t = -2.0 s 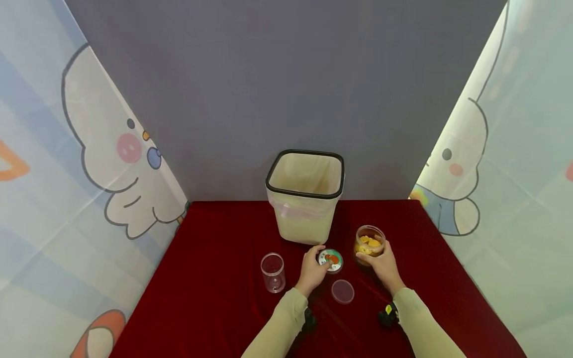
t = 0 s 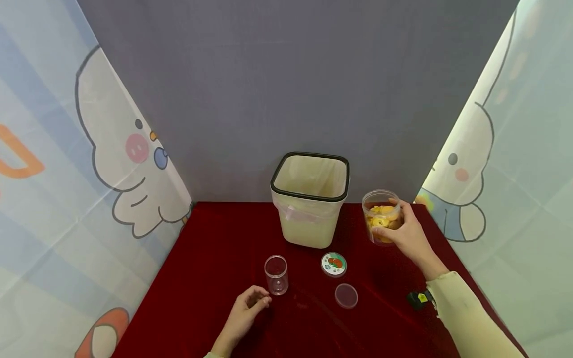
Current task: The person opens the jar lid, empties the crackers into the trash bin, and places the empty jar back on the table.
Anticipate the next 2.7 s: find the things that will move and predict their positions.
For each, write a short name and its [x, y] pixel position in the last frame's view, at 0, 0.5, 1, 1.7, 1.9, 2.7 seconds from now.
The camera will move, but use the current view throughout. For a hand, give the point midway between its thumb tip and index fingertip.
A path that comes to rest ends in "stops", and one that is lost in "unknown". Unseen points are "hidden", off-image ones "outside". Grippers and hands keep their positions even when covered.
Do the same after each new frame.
wide clear plastic jar: [382, 217] [379, 205] [375, 185] [361, 176] stops
yellow crackers: [382, 221] [380, 209] [376, 187] [362, 177] stops
left hand: [267, 303] [266, 282] [273, 276] [277, 282] [269, 273] [272, 177]
right hand: [386, 216] [382, 200] [377, 179] [364, 174] stops

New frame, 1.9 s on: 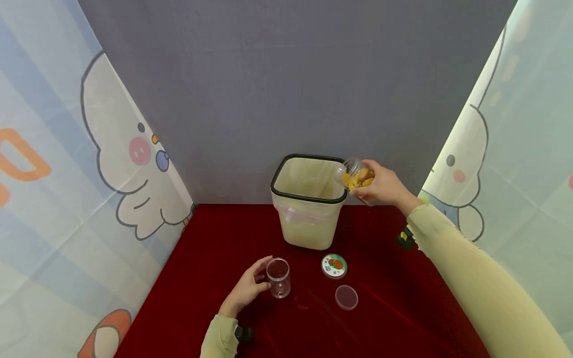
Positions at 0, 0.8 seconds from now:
left hand: [270, 274] [272, 179]

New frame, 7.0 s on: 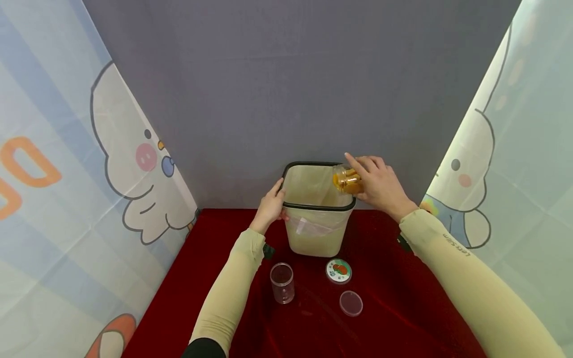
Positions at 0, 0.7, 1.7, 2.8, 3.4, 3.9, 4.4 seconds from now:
yellow crackers: [348, 182] [349, 184] [343, 182] [342, 186] [335, 192] hidden hidden

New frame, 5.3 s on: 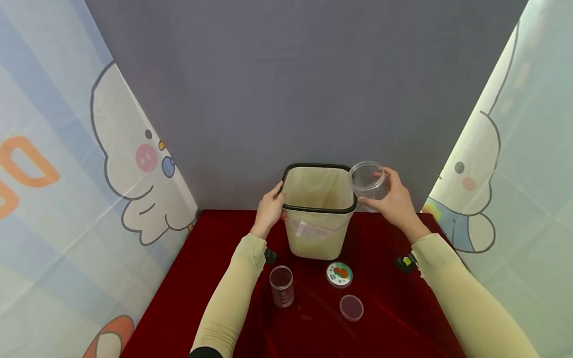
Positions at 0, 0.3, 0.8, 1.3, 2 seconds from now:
wide clear plastic jar: [370, 184] [377, 195] [385, 220] [387, 242] [387, 263]
right hand: [373, 184] [382, 192] [390, 220] [394, 244] [393, 264]

